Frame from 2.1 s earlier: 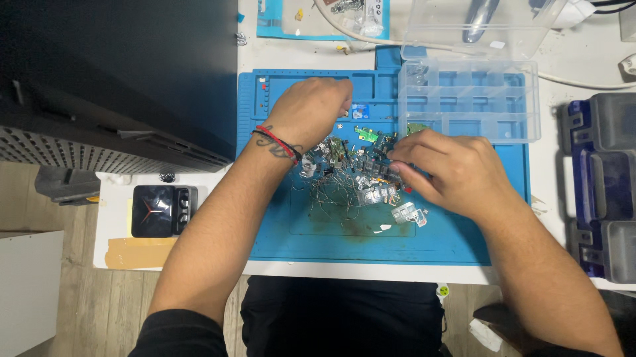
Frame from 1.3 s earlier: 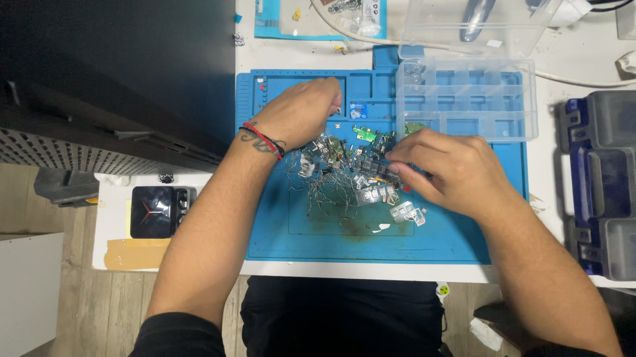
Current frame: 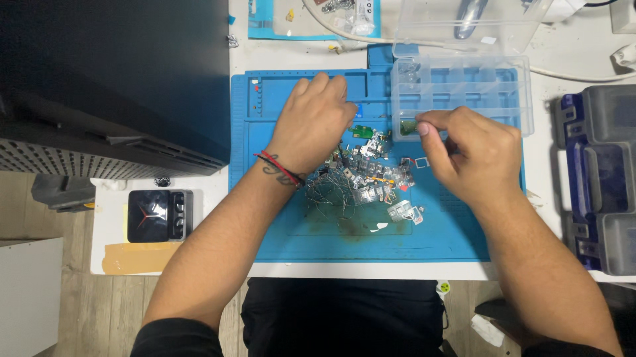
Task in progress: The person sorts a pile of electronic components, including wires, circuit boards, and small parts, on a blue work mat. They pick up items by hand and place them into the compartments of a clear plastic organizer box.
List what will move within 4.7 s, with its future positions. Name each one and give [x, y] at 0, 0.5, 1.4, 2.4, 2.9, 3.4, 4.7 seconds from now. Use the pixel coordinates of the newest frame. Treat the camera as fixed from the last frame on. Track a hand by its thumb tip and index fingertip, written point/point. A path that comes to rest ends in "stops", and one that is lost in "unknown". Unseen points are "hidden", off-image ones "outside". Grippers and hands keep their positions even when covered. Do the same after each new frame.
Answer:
small blue and white circuit board: [358, 111] hidden hidden [346, 145] stops
left hand: [337, 116]/[334, 127] [349, 118]/[341, 121] [383, 118]/[374, 119] [340, 109]/[337, 114] [323, 117]/[329, 104] [326, 120]/[331, 100] [312, 149]/[317, 153]
right hand: [426, 121]/[423, 126] [428, 120]/[424, 125] [432, 119]/[425, 122] [434, 119]/[427, 119] [455, 119]/[429, 104] [470, 100]/[486, 88] [434, 109]/[467, 152]

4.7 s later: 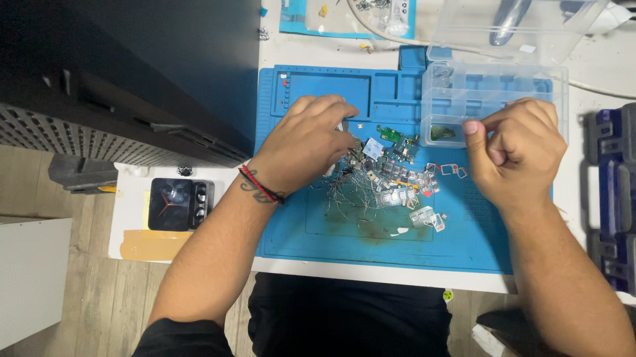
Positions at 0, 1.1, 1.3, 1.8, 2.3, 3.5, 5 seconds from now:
thin dark metallic strip: hidden [408, 166] [405, 174] [408, 164] [453, 122] [480, 101] [438, 109]
left hand: [340, 149]/[345, 153] [394, 169]/[403, 159] [392, 172]/[402, 169] [400, 167]/[412, 154] [340, 99]/[330, 70] [345, 106]/[331, 83] [370, 142]/[354, 145]
right hand: [475, 116]/[506, 163] [413, 166]/[415, 164] [410, 178]/[411, 177] [420, 168]/[423, 166] [466, 125]/[472, 133] [491, 107]/[496, 107] [474, 102]/[476, 100]

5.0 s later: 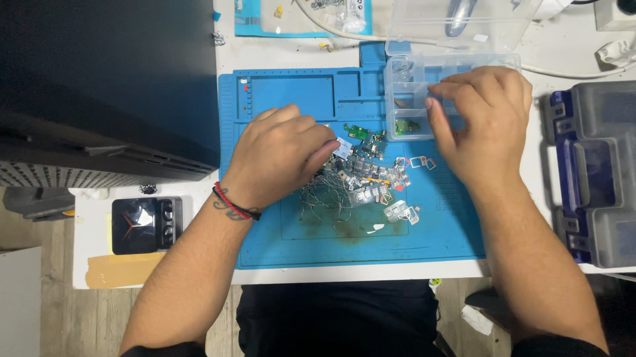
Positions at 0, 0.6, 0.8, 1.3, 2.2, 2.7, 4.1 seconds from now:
small dark green circuit board: hidden hidden hidden hidden [304, 139] [360, 150] [370, 152]
left hand: [334, 143]/[320, 147] [294, 130]/[310, 106] [279, 115]/[277, 126] [269, 138]/[278, 140] [311, 129]/[306, 134] [355, 153]/[358, 158] [359, 155]/[364, 156]
right hand: [431, 95]/[434, 92] [410, 120]/[413, 125] [396, 134]/[402, 139] [393, 141]/[402, 148] [384, 151]/[389, 148] [370, 160]/[366, 146] [373, 154]/[375, 152]

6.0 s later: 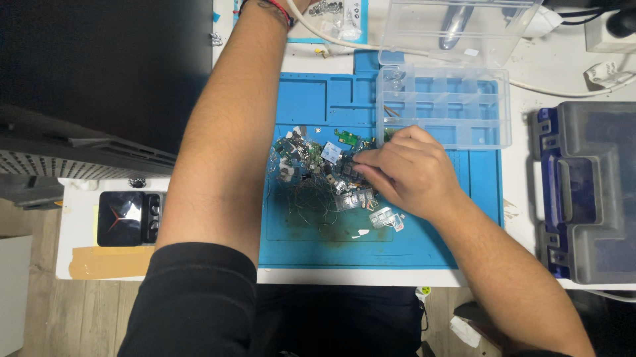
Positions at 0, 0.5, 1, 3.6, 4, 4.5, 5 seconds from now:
small dark green circuit board: [353, 162] [353, 162] [357, 158] [360, 153] [367, 145] [358, 160] [353, 163]
right hand: [356, 162]/[359, 163] [357, 160]/[359, 161] [359, 162]/[364, 159] [363, 154]/[367, 154] [370, 145]/[376, 144] [360, 158]/[364, 158] [358, 166]/[358, 159]

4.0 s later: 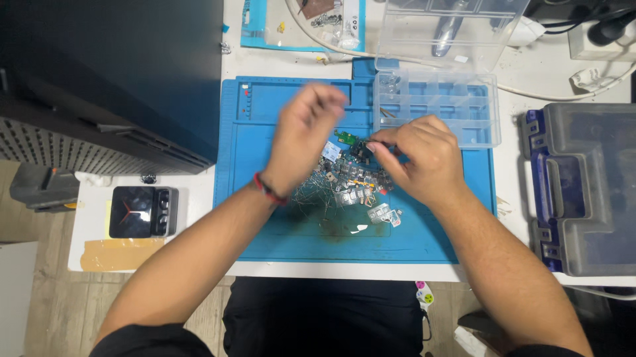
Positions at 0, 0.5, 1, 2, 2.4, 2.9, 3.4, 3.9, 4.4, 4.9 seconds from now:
small dark green circuit board: [368, 142] [360, 156] [356, 158] [402, 119] [397, 127] [395, 131] [395, 131] [393, 133] stops
left hand: [336, 102]/[341, 95] [356, 160]/[360, 153] [351, 159]/[355, 159] [322, 128]/[326, 137] [298, 113]/[303, 117] [280, 103]/[289, 102] [265, 96]/[259, 95] [269, 99]/[261, 96] [319, 145]/[305, 149] [324, 160]/[325, 146]
right hand: [371, 141]/[376, 141] [362, 154]/[366, 153] [360, 161]/[360, 155] [406, 120]/[409, 115] [405, 123]/[400, 116] [409, 124]/[396, 120] [408, 127]/[395, 122] [408, 121]/[394, 122] [399, 128]/[399, 127] [395, 131]/[396, 136]

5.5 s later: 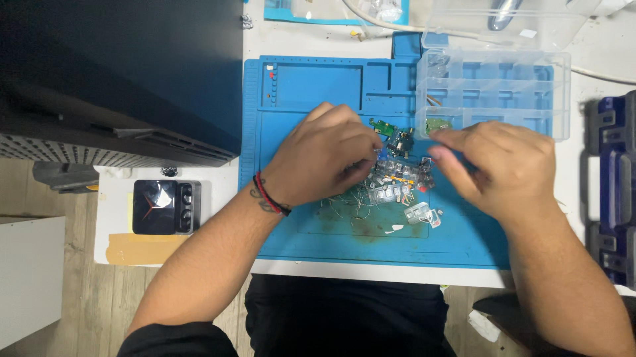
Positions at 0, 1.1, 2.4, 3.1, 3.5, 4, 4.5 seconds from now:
small blue and white circuit board: [382, 155] [387, 197] [396, 165] [454, 125] [407, 151] [372, 134] [370, 131]
left hand: [370, 152]/[364, 163] [398, 185]/[377, 180] [388, 167]/[407, 152] [374, 140]/[379, 122] [392, 167]/[405, 139] [358, 128]/[371, 121] [354, 152]/[362, 126]
right hand: [431, 146]/[435, 139] [385, 216]/[394, 205] [401, 175]/[403, 166] [457, 130]/[469, 115] [412, 153]/[418, 136] [415, 154]/[420, 132] [418, 148]/[420, 139]

